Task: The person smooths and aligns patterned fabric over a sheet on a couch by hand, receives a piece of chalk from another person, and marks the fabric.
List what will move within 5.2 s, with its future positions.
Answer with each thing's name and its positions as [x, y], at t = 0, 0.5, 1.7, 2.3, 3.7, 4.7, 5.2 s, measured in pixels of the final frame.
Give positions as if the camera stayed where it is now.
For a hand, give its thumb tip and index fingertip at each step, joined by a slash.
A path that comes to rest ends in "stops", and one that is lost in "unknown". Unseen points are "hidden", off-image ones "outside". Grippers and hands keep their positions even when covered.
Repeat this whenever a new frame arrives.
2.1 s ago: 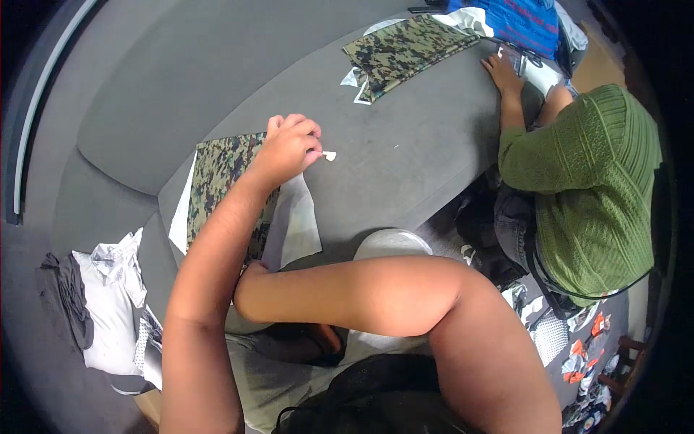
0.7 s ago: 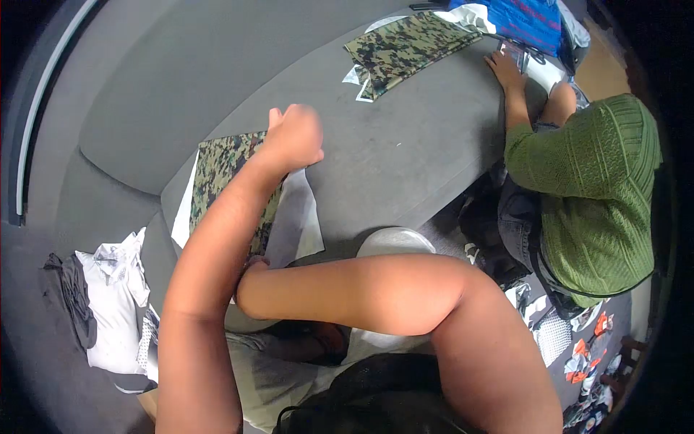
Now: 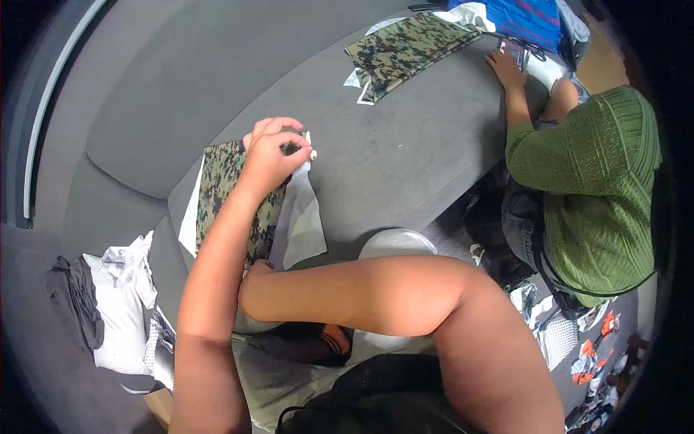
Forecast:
small white chalk piece: [313, 154] [156, 189] hidden hidden hidden [258, 110] [265, 115]
left hand: [304, 152]/[302, 148] [143, 203]/[146, 179] unknown
right hand: [264, 311]/[259, 299] [266, 309]/[263, 299] [271, 303]/[267, 297] [272, 308]/[267, 299] [270, 307]/[269, 300] [277, 294]/[272, 288] [276, 290]/[270, 285]

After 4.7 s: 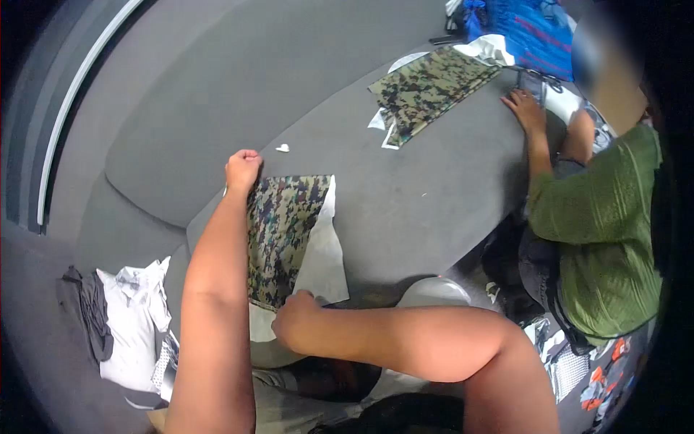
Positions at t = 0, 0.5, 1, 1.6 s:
left hand: [258, 154]/[255, 153] [280, 155]/[276, 153] [294, 154]/[286, 154] [292, 143]/[282, 147]

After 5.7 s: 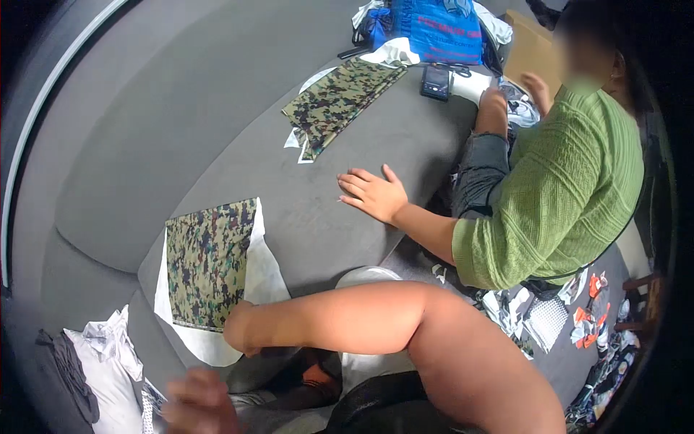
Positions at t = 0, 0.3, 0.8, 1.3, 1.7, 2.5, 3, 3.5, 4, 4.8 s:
left hand: [200, 390]/[183, 379] [163, 380]/[156, 350] [159, 393]/[142, 364] [171, 409]/[149, 361] [179, 416]/[155, 367] [184, 415]/[158, 365] [186, 415]/[161, 366] [186, 414]/[160, 367] [188, 400]/[170, 359] [202, 404]/[180, 365]

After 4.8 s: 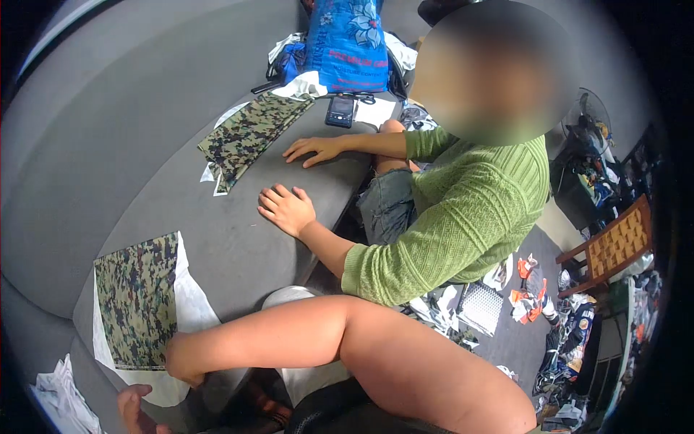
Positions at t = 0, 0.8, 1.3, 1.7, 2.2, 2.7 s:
left hand: [165, 430]/[135, 392] [168, 416]/[138, 387] [169, 414]/[143, 386] [160, 408]/[142, 387] stops
right hand: [198, 382]/[193, 373] [199, 384]/[192, 374] [198, 383]/[194, 375] [198, 382]/[193, 374] [199, 384]/[193, 374] [160, 366]/[140, 369]

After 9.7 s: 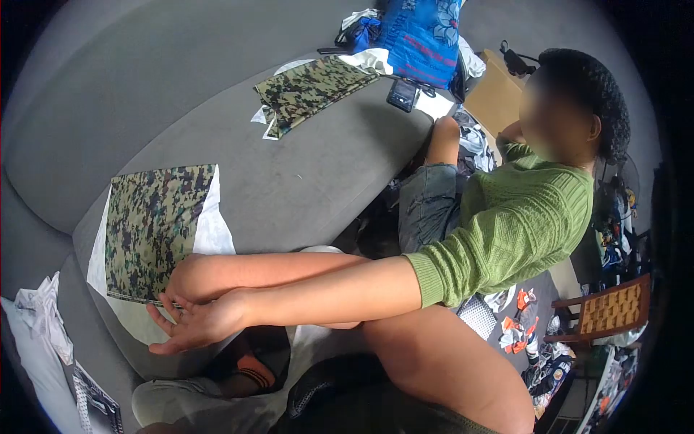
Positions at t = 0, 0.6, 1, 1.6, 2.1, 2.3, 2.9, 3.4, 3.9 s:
left hand: outside [70, 309]/[50, 282] [93, 298]/[79, 271] [88, 300]/[73, 274] [88, 300]/[73, 274] [87, 300]/[72, 275] [78, 303]/[72, 277] unknown
right hand: [179, 317]/[155, 332] [178, 309]/[153, 330] [178, 311]/[153, 330] [174, 307]/[154, 327] [176, 306]/[154, 325] [177, 308]/[153, 330] [185, 311]/[150, 319] [197, 310]/[197, 300] [196, 309]/[197, 300]

